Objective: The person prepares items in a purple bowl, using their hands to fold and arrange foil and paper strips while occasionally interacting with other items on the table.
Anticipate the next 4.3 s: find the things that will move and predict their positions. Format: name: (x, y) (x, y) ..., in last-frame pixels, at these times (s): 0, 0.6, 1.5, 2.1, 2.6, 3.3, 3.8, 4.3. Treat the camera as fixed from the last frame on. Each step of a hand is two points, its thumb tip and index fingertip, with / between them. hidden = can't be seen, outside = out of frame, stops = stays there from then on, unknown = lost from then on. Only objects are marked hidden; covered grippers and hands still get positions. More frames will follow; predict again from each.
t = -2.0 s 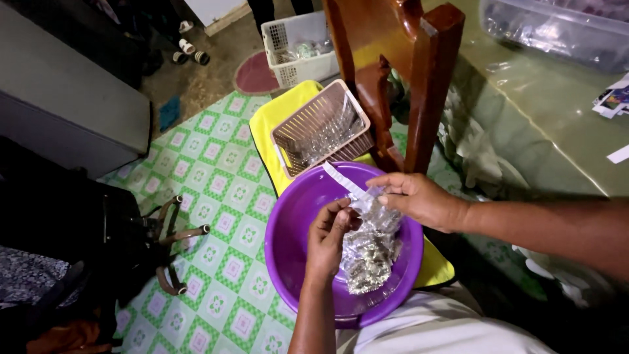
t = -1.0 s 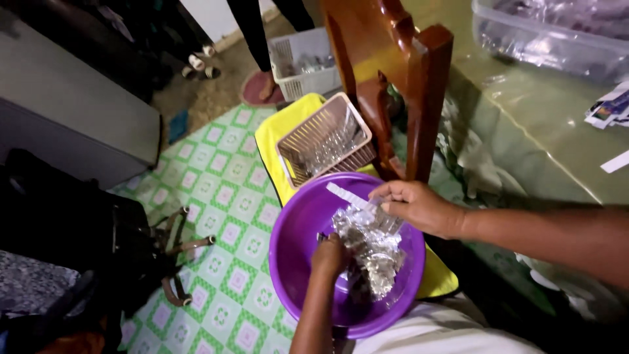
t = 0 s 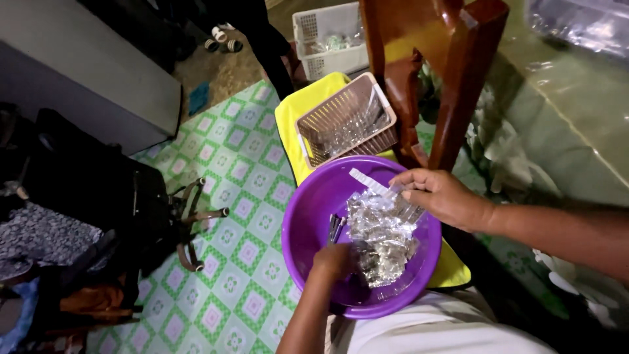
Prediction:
left hand: (356, 263)/(349, 259) (352, 278)/(354, 274) (371, 274)/(361, 258) (358, 268)/(359, 271) (352, 259)/(355, 254) (350, 254)/(350, 249) (353, 261)/(354, 252) (335, 243)/(337, 240)
right hand: (404, 196)/(388, 179) (403, 201)/(390, 189) (403, 206)/(389, 194) (402, 206)/(386, 188) stops

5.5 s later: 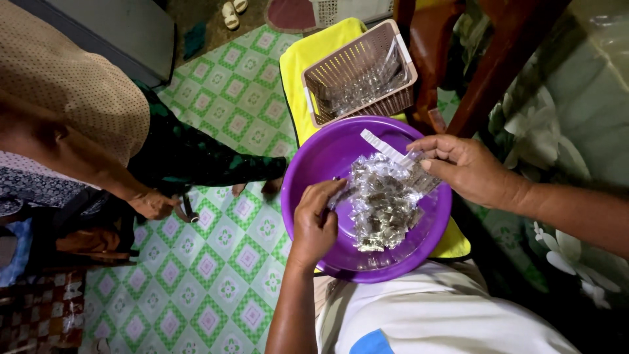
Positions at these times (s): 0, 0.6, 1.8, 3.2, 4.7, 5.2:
white paper strip with clear packets attached: (404, 161) (402, 162) (400, 166) (389, 166) (403, 169) (398, 164)
small clear plastic packet: (340, 194) (336, 194) (380, 188) (397, 176) hidden hidden
left hand: (329, 207)/(345, 185) (335, 196)/(335, 193) (371, 192)/(369, 191) (400, 172)/(389, 182) (414, 175)/(406, 186) (410, 170)/(401, 185)
right hand: (422, 165)/(407, 144) (420, 167)/(405, 146) (417, 170)/(406, 154) (415, 164)/(400, 159) (421, 178)/(413, 177) (419, 174)/(409, 171)

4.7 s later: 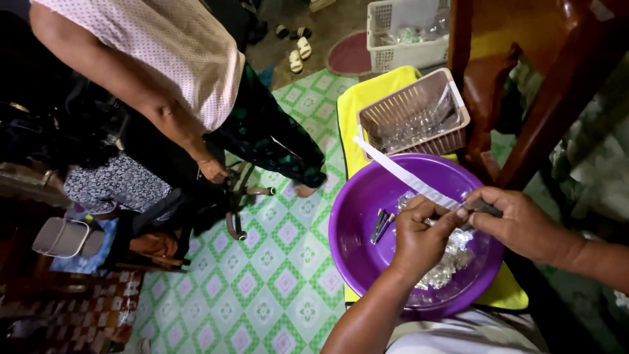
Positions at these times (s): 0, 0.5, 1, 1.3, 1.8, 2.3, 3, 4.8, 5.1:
white paper strip with clear packets attached: (452, 205) (447, 200) (443, 200) (435, 201) (427, 200) (424, 201) (422, 199) hidden hidden
left hand: (463, 211)/(454, 221) (459, 206)/(449, 219) (451, 206)/(442, 219) (447, 208)/(439, 216) (433, 200)/(424, 210) stops
right hand: (471, 216)/(462, 214) (469, 212)/(459, 209) (464, 213)/(458, 204) (460, 218)/(452, 210) (469, 222)/(442, 197) (473, 218)/(440, 193) (471, 218)/(451, 198) unknown

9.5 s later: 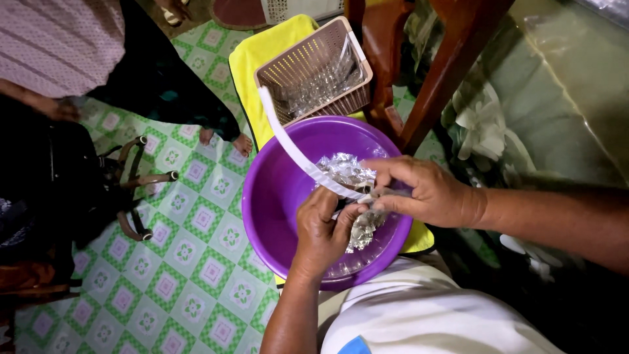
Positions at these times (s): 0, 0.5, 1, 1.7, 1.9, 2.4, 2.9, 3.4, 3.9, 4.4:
white paper strip with clear packets attached: (352, 195) (351, 195) (351, 198) (370, 171) (369, 176) (365, 180) (370, 179) (364, 167) (356, 172) (358, 187)
small metal stapler: (348, 204) (347, 204) (348, 207) (306, 174) (321, 136) outside outside (257, 80) (333, 218) (341, 205)
left hand: (367, 204)/(354, 190) (363, 209)/(348, 194) (367, 210)/(351, 200) (317, 189)/(306, 171) (324, 150)/(321, 119) outside outside (259, 78)/(227, 81) (324, 223)/(333, 208) (354, 216)/(344, 198)
right hand: (376, 202)/(365, 164) (376, 203)/(365, 164) (374, 205)/(363, 166) (379, 180)/(369, 145) (376, 193)/(367, 166) (384, 195)/(362, 178) (389, 193)/(363, 180) (375, 184)/(365, 154) (377, 188)/(362, 161) (377, 200)/(359, 173)

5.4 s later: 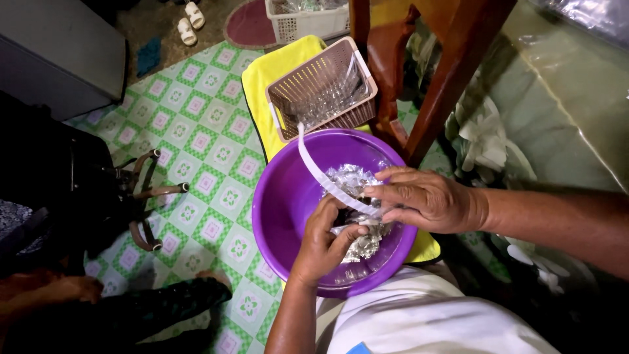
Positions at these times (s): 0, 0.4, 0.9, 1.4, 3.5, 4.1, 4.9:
white paper strip with clear packets attached: (364, 207) (358, 210) (358, 206) (354, 211) (373, 175) (359, 199) (354, 190)
small metal stapler: (350, 217) (351, 218) (352, 216) (352, 218) (312, 217) (352, 219) (315, 213)
left hand: (369, 226)/(350, 209) (373, 223)/(362, 205) (367, 219)/(353, 212) (372, 221)/(361, 213) (302, 208)/(325, 203) (355, 227)/(358, 222) (304, 209)/(327, 216)
right hand: (382, 218)/(365, 189) (381, 218)/(366, 187) (378, 213)/(364, 179) (379, 217)/(366, 179) (358, 221)/(359, 191) (366, 231)/(367, 211) (355, 236)/(363, 221)

